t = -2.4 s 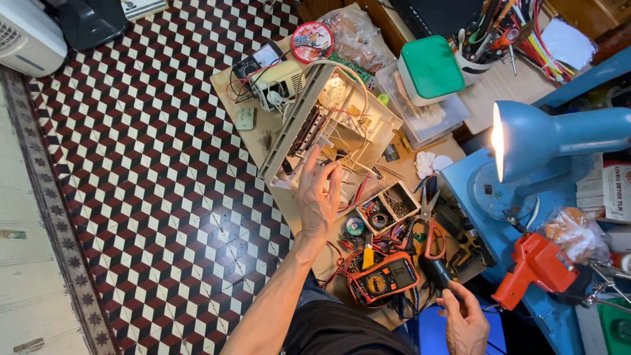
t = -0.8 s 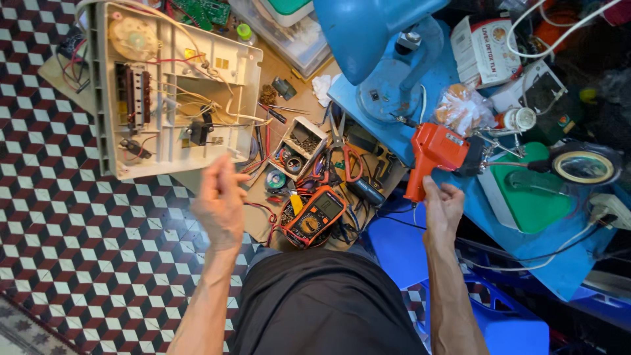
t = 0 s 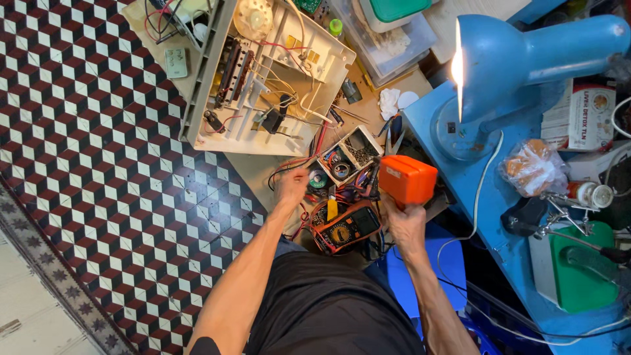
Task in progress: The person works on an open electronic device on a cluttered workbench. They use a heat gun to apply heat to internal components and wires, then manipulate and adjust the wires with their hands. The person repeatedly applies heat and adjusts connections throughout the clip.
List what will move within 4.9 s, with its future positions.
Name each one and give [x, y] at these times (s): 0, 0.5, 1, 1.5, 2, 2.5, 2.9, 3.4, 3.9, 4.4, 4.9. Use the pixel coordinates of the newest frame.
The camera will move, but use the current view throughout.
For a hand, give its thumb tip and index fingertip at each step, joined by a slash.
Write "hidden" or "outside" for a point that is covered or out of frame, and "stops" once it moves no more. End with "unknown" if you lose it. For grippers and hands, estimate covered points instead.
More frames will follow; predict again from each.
orange soldering gun: [406, 181] [392, 167] [390, 165] [394, 166] [391, 166] [396, 168] [421, 199] stops
left hand: [307, 177]/[306, 172] [322, 174]/[315, 168] [324, 182]/[317, 175] [319, 174]/[315, 170] [311, 183]/[315, 176] [308, 170]/[310, 167] [344, 168]/[345, 163] [351, 165]/[349, 164] stops
right hand: [384, 195]/[383, 201] [374, 180]/[379, 189] [371, 176]/[378, 179] [374, 179]/[377, 189] [370, 179]/[375, 184] [375, 185]/[378, 187] [394, 210]/[395, 199] stops

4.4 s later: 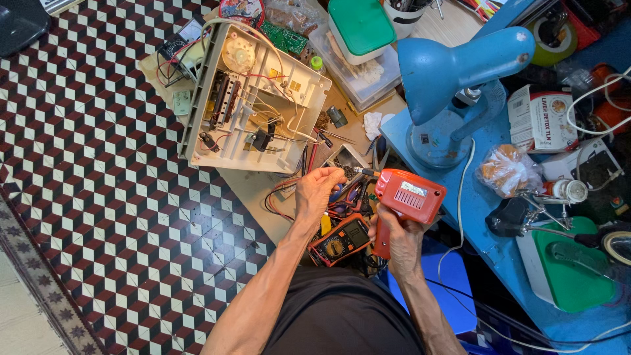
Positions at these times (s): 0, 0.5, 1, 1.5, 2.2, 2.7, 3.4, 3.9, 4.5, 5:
orange soldering gun: [406, 199] [406, 199] [392, 178] [357, 136] [359, 127] [356, 127] [356, 129] [358, 130] [319, 129] [323, 124]
thin yellowish device wire: [263, 112] [263, 112] [263, 112] [263, 112] [263, 123] [265, 118] [268, 114] [266, 120] [251, 124] [246, 125]
left hand: [339, 172]/[340, 172] [339, 171]/[339, 171] [293, 183]/[292, 180] [267, 126]/[261, 119] [256, 130]/[260, 128] [270, 143]/[266, 136] [268, 138]/[265, 127] [274, 137]/[269, 138] [246, 126]/[240, 127] [237, 132]/[231, 129]
right hand: [381, 207]/[380, 203] [382, 208]/[383, 201] [366, 190]/[363, 182] [330, 154]/[328, 142] [334, 144]/[331, 133] [330, 144]/[327, 135] [329, 147]/[327, 137] [328, 149]/[325, 140] [295, 149]/[295, 141] [300, 144]/[301, 133]

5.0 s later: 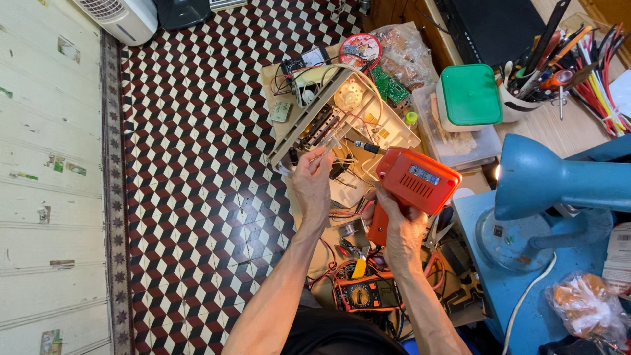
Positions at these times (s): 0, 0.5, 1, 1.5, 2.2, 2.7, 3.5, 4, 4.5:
orange soldering gun: [413, 183] [408, 183] [399, 178] [396, 176] [392, 174] stops
right hand: [383, 193]/[387, 182] [378, 190]/[379, 181] [371, 188]/[372, 177] [368, 184]/[367, 178] [364, 182]/[363, 179] stops

